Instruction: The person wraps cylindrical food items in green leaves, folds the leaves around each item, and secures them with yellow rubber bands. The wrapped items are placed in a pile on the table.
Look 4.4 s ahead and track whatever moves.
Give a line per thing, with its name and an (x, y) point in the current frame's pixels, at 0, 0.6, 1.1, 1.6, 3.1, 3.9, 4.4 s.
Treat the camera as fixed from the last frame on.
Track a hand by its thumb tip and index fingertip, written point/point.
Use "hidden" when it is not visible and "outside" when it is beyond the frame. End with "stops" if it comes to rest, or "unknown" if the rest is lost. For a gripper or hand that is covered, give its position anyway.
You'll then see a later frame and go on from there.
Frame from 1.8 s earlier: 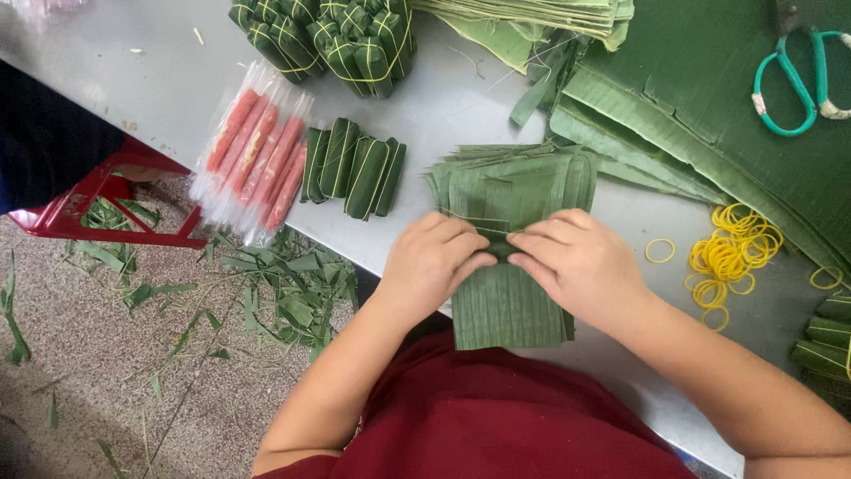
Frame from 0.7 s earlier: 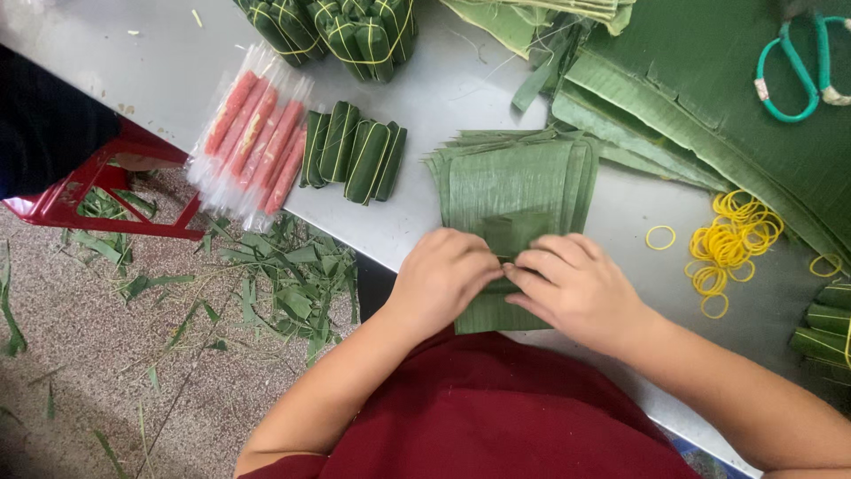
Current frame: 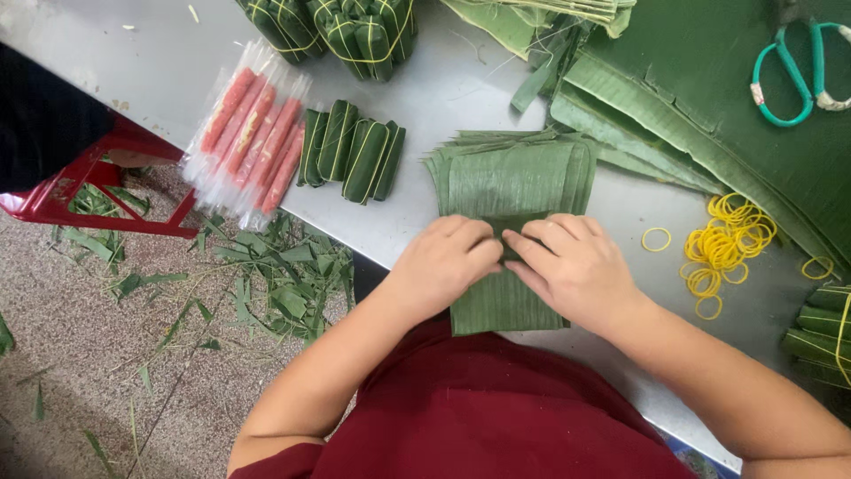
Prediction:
banana leaf roll: (503, 245) (498, 201) (496, 275) (493, 258) (536, 289) (529, 300) (503, 315)
yellow rubber band: (656, 239) (656, 239) (656, 239) (656, 239) (656, 239) (653, 241) (559, 256)
left hand: (495, 272)/(492, 251) (485, 222)/(492, 181) (522, 307)/(526, 255) (510, 273)/(497, 215) (508, 330)/(535, 250) (534, 350)/(503, 249) (492, 388)/(518, 253)
right hand: (515, 264)/(510, 234) (509, 221)/(507, 187) (533, 271)/(494, 214) (497, 314)/(483, 254) (537, 256)/(528, 254) (654, 230)/(666, 229) (574, 244)/(553, 252)

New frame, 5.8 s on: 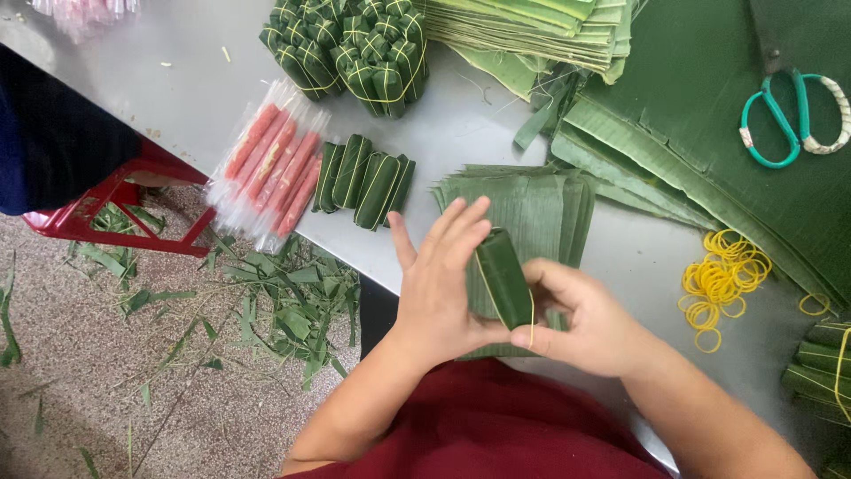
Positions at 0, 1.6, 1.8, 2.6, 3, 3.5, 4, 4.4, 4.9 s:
banana leaf roll: (505, 279) (408, 184) stops
narrow banana leaf strip: hidden (339, 198) (391, 224) (433, 226) (497, 192) (475, 299) (515, 307) (527, 283) (514, 277)
pale banana leaf piece: hidden hidden hidden (529, 250) (532, 261) (480, 259) (525, 329) (533, 271) (527, 241)
left hand: (534, 327)/(481, 225) (355, 220)/(364, 184) (371, 215)/(395, 184) (417, 204)/(441, 200) (512, 299)/(530, 278) (450, 247)/(483, 240) (505, 320)/(508, 315) (439, 314)/(419, 329) (291, 262)/(265, 262)

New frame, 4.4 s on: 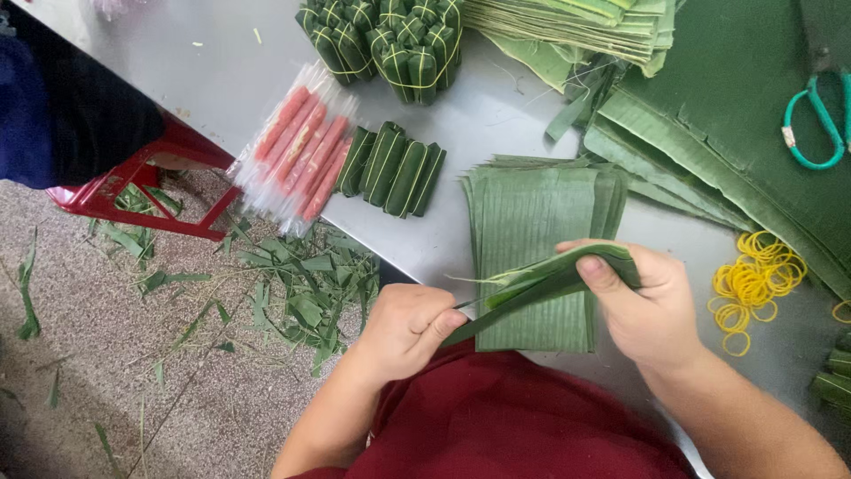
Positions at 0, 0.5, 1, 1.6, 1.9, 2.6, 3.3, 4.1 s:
narrow banana leaf strip: (545, 282) (531, 276) (526, 273) (527, 274) (527, 274) (537, 267) (526, 253) (537, 267)
pale banana leaf piece: (552, 270) (547, 240) (546, 242) (546, 242) (546, 242) (547, 239) (537, 235) hidden
pink sausage in plastic sleeve: hidden hidden (286, 109) (508, 293) (525, 294) hidden hidden hidden
banana leaf roll: (532, 226) (532, 226) (532, 226) (532, 226) (532, 226) (532, 226) (542, 227) (544, 254)
left hand: (455, 310)/(433, 324) (306, 252)/(281, 251) (290, 115)/(276, 114) (478, 281)/(499, 281) (496, 290)/(485, 294) (524, 295)/(527, 273) (523, 353)/(525, 330) (520, 300)/(523, 277)
right hand: (591, 254)/(573, 246) (552, 314)/(521, 285) (524, 326)/(503, 285) (555, 303)/(547, 312) (555, 301)/(577, 312) (545, 301)/(543, 274) (545, 282)/(536, 251) (543, 308)/(544, 279)

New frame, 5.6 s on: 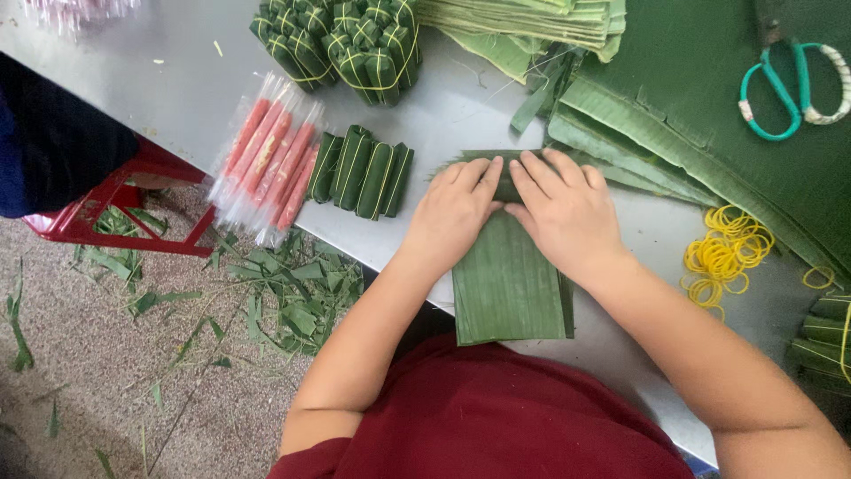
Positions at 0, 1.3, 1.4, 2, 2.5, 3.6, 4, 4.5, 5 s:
banana leaf roll: (505, 182) (521, 290) (516, 291) (542, 311) (560, 319) (550, 311) (528, 310) (478, 255) (431, 241)
yellow rubber band: hidden hidden hidden hidden hidden hidden (557, 259) (485, 274) (427, 248)
left hand: (497, 208)/(498, 160) (519, 345)/(508, 230) (521, 340)/(510, 240) (515, 321)/(556, 292) (538, 349)/(561, 272) (553, 353)/(535, 265) (526, 372)/(529, 251) (508, 314)/(474, 220) (460, 280)/(412, 202)
right hand: (515, 210)/(516, 167) (535, 338)/(526, 271) (524, 333)/(512, 268) (509, 339)/(510, 307) (569, 278)/(552, 266) (658, 204)/(664, 206) (580, 275)/(576, 268) (531, 335)/(531, 333) (559, 338)/(525, 325)

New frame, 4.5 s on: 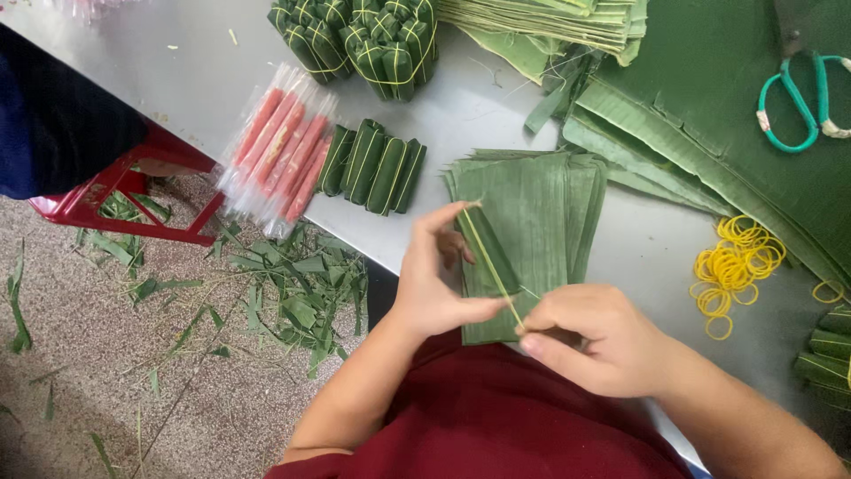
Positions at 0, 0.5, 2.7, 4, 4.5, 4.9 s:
banana leaf roll: (488, 253) (442, 237) (404, 173) stops
yellow rubber band: (495, 273) (438, 243) hidden hidden hidden hidden
large pale banana leaf: hidden hidden outside (594, 70) (354, 52) outside
torn banana leaf piece: hidden hidden hidden (350, 139) (573, 151) (827, 164)
left hand: (516, 314)/(485, 217) (470, 278)/(424, 197) (371, 156)/(433, 130) (346, 165)/(380, 147) (321, 18)/outside outside
right hand: (538, 336)/(539, 334) (568, 341)/(533, 325) outside (609, 95)/(627, 36) outside (781, 260)/(736, 269)

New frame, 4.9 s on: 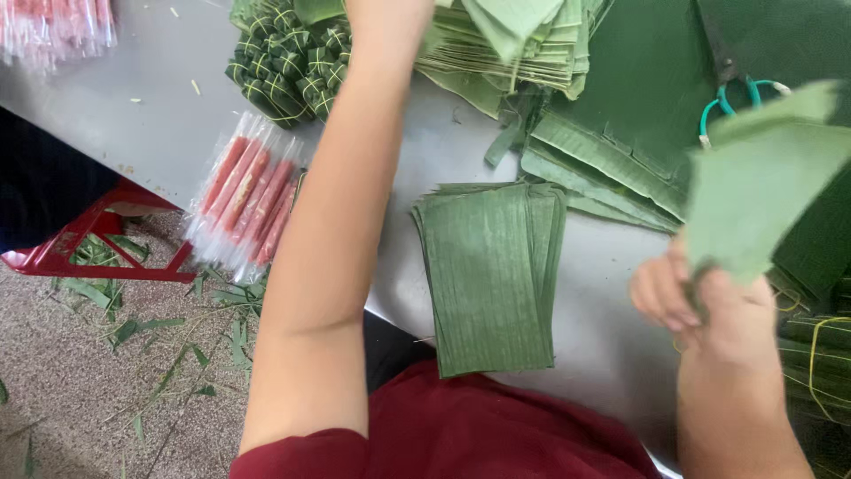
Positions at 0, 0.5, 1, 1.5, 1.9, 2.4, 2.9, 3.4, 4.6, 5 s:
torn banana leaf piece: (758, 186) (487, 245) (464, 256) (518, 311) (479, 317) (495, 339) (487, 263) (489, 263) (486, 258) (488, 267)
pink sausage in plastic sleeve: hidden hidden hidden hidden hidden hidden (242, 158) (245, 158) (484, 283) hidden
left hand: outside (476, 257)/(490, 246) (431, 222)/(468, 217) (506, 313)/(533, 307) (446, 290)/(488, 275) (497, 336)/(493, 331) (239, 165)/(226, 153) (268, 175)/(246, 155) (475, 300)/(473, 275) (474, 299)/(467, 278)
right hand: (728, 275)/(690, 285) (511, 296)/(515, 260) (524, 350)/(522, 330) (527, 278)/(521, 258) (494, 385)/(477, 351) (488, 313)/(512, 304) (496, 305)/(469, 285) (476, 324)/(470, 289) (500, 299)/(494, 274) (498, 296)/(495, 269)

